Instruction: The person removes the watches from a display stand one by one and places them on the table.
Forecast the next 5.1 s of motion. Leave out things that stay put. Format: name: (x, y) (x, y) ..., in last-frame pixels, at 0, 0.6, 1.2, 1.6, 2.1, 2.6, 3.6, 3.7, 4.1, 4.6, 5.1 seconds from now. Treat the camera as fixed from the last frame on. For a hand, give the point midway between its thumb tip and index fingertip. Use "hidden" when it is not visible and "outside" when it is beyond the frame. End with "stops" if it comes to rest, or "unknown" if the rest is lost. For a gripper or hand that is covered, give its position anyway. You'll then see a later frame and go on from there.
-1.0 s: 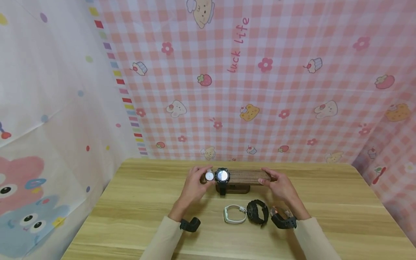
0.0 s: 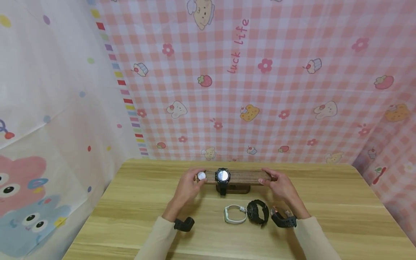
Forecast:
small white-faced watch with pale pink strap: (202, 176) (196, 181) (201, 192) (208, 200) (213, 208) (215, 211) (209, 212) stops
left hand: (206, 173) (200, 177) (205, 189) (211, 195) (215, 204) (217, 209) (216, 199) (215, 195) (215, 181) (219, 172) (223, 172)

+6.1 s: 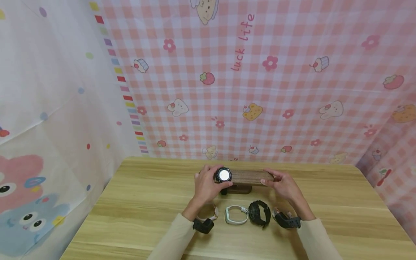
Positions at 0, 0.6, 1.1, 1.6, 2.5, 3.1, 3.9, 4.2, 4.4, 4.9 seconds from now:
black round-faced smartwatch: (224, 176) (223, 176) (221, 176) (218, 176) (212, 176) (207, 176) (198, 177) (193, 179) (190, 182) (185, 188)
left hand: (226, 172) (225, 173) (222, 172) (220, 172) (214, 172) (209, 172) (201, 173) (197, 175) (193, 177) (189, 184)

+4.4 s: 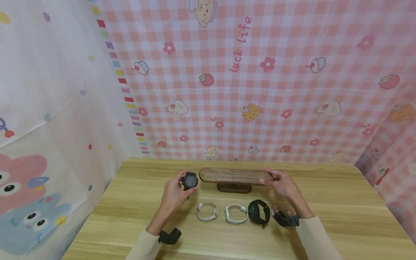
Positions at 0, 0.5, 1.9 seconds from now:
black round-faced smartwatch: (190, 181) (186, 188) (186, 205)
left hand: (194, 177) (190, 184) (190, 201)

